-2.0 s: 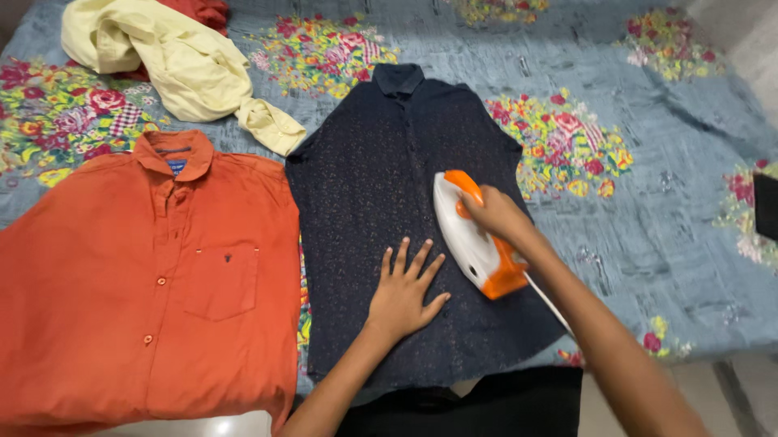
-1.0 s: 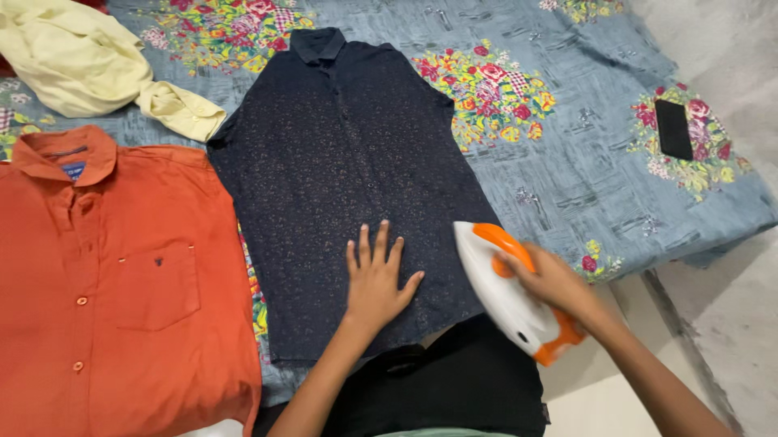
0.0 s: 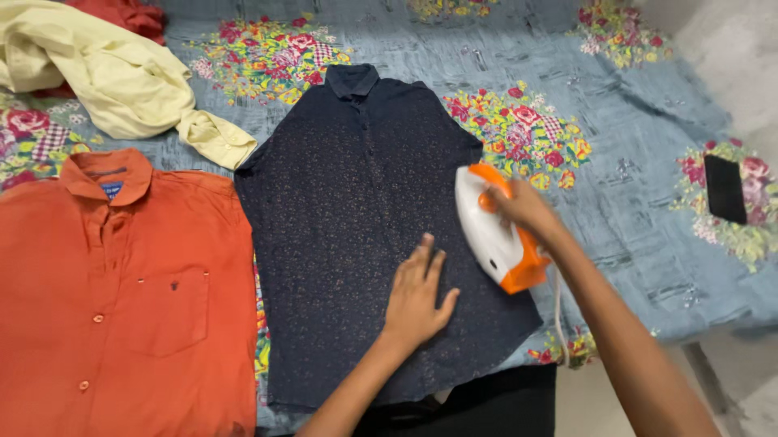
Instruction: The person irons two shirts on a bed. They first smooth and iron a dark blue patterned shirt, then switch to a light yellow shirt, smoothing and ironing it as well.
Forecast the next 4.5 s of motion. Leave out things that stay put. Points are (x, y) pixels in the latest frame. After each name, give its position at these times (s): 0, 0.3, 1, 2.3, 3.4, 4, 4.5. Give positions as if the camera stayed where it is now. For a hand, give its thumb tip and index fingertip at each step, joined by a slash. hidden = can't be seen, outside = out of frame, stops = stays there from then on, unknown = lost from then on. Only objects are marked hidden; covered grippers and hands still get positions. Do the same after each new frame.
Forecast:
white and orange iron: (496, 228) (478, 227) (471, 223) (372, 362) (314, 285) (372, 245) (334, 232)
left hand: (456, 292)/(441, 250) (438, 270)/(424, 231) (436, 268)/(422, 231) (325, 374)/(305, 331) (318, 371)/(291, 332) (328, 250)/(312, 211) (309, 245)/(285, 210)
right hand: (487, 188)/(495, 204) (467, 188)/(478, 198) (461, 189)/(476, 194) (354, 321)/(352, 305) (301, 250)/(309, 234) (361, 209)/(373, 201) (318, 188)/(326, 178)

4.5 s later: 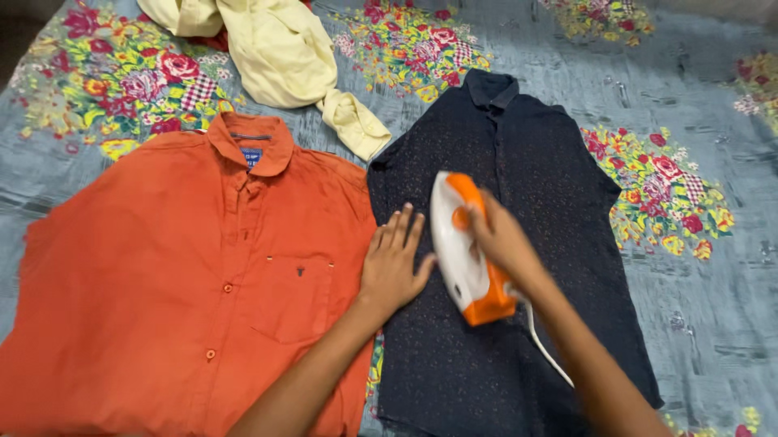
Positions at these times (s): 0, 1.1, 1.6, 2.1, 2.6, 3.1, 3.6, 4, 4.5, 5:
white and orange iron: (469, 249) (431, 155) (485, 183) (465, 178) (448, 159) (609, 211) (765, 260) (736, 257) (733, 297) (733, 297)
dark blue patterned shirt: (504, 255) (504, 255) (504, 255) (504, 255) (504, 255) (504, 255) (504, 255) (504, 255) (504, 255) (480, 217)
left hand: (433, 254)/(416, 210) (406, 237)/(397, 198) (411, 236)/(397, 197) (408, 236)/(397, 200) (405, 241)/(395, 205) (409, 222)/(400, 192) (534, 305)/(524, 267) (544, 314)/(535, 276) (456, 185)/(443, 164) (423, 122)/(412, 115)
right hand: (469, 199)/(471, 188) (436, 108)/(441, 113) (492, 143)/(497, 146) (462, 132)/(463, 143) (448, 110)/(448, 122) (640, 210)/(629, 207) (767, 284)/outside (708, 291)/(711, 284) (651, 294)/(659, 285) (543, 139)/(561, 130)

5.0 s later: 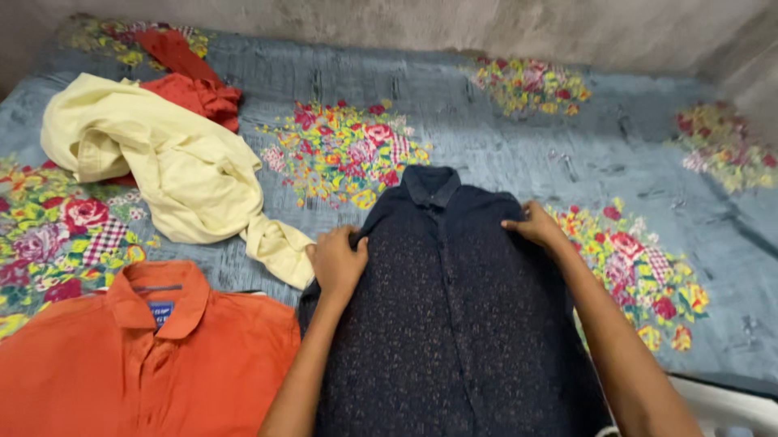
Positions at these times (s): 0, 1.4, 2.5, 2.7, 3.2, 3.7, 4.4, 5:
dark blue patterned shirt: (450, 322) hidden (238, 435) (251, 411) (232, 430) (249, 427) outside outside

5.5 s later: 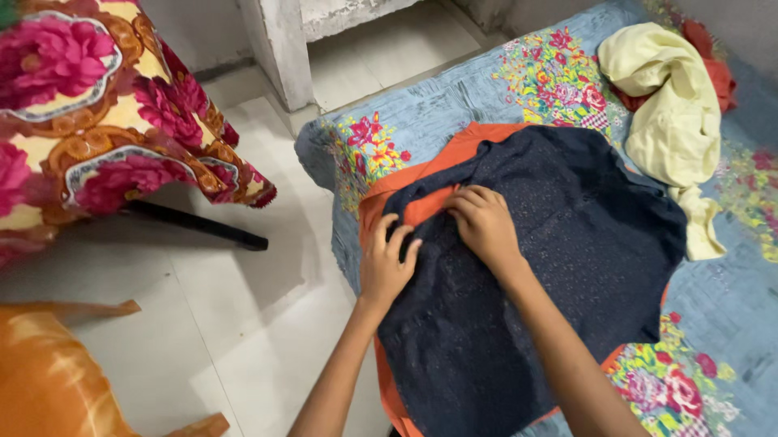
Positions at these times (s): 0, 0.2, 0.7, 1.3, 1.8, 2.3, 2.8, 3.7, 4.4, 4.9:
dark blue patterned shirt: (523, 273) (526, 273) (516, 276) (514, 272) (501, 277) (486, 249) (486, 249) (486, 249) (486, 249) (503, 250)
left hand: (416, 244)/(405, 228) (389, 222)/(388, 217) (387, 225)/(378, 216) (359, 235)/(348, 220) (447, 304)/(436, 265) (484, 368)/(503, 334) (447, 342)/(445, 315) (511, 173)/(501, 146) (598, 164)/(592, 133) (607, 158)/(581, 160)
right hand: (449, 214)/(444, 201) (443, 193)/(441, 186) (462, 189)/(463, 174) (468, 209)/(479, 173) (517, 380)/(528, 337) (519, 398)/(533, 357) (516, 404)/(533, 363) (628, 300)/(640, 282) (632, 289)/(641, 272) (626, 191)/(639, 194)

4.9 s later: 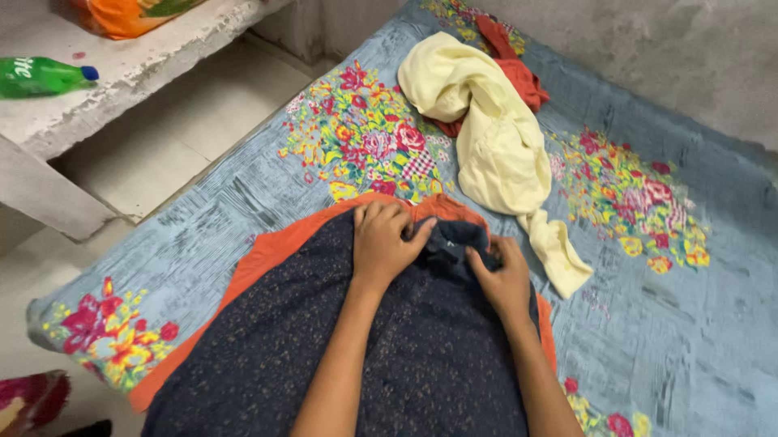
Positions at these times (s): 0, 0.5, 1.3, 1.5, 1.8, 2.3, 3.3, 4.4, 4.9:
dark blue patterned shirt: (371, 346) (362, 339) (352, 372) stops
left hand: (429, 224)/(404, 233) (418, 221)/(414, 198) (415, 229)/(407, 199) (418, 229)/(411, 200) (447, 377)/(441, 322) (282, 378)/(269, 327) outside (614, 401)/(623, 360) (619, 359)/(616, 341)
right hand: (468, 245)/(484, 240) (473, 248)/(484, 235) (468, 270)/(477, 236) (443, 381)/(456, 341) outside/(480, 414) outside outside outside outside/(659, 433)

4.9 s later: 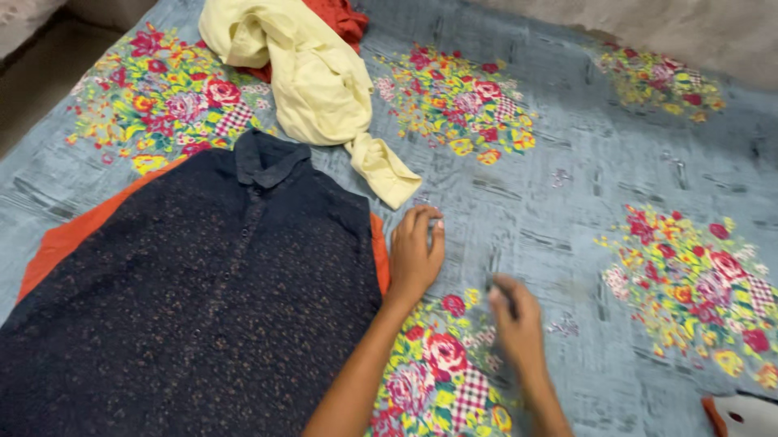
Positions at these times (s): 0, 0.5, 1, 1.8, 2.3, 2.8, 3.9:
light yellow shirt: (310, 75) (303, 70) (404, 128) (456, 216) (471, 270) (457, 286) (469, 309)
left hand: (443, 227)/(441, 213) (408, 208)/(392, 182) (435, 213)/(400, 173) (575, 375)/(579, 364) (464, 400)/(448, 364) outside outside/(402, 417)
right hand: (488, 295)/(494, 276) (396, 159)/(396, 149) (731, 323)/(714, 294) (694, 344)/(683, 327) (678, 341)/(666, 333) (695, 354)/(685, 344) outside

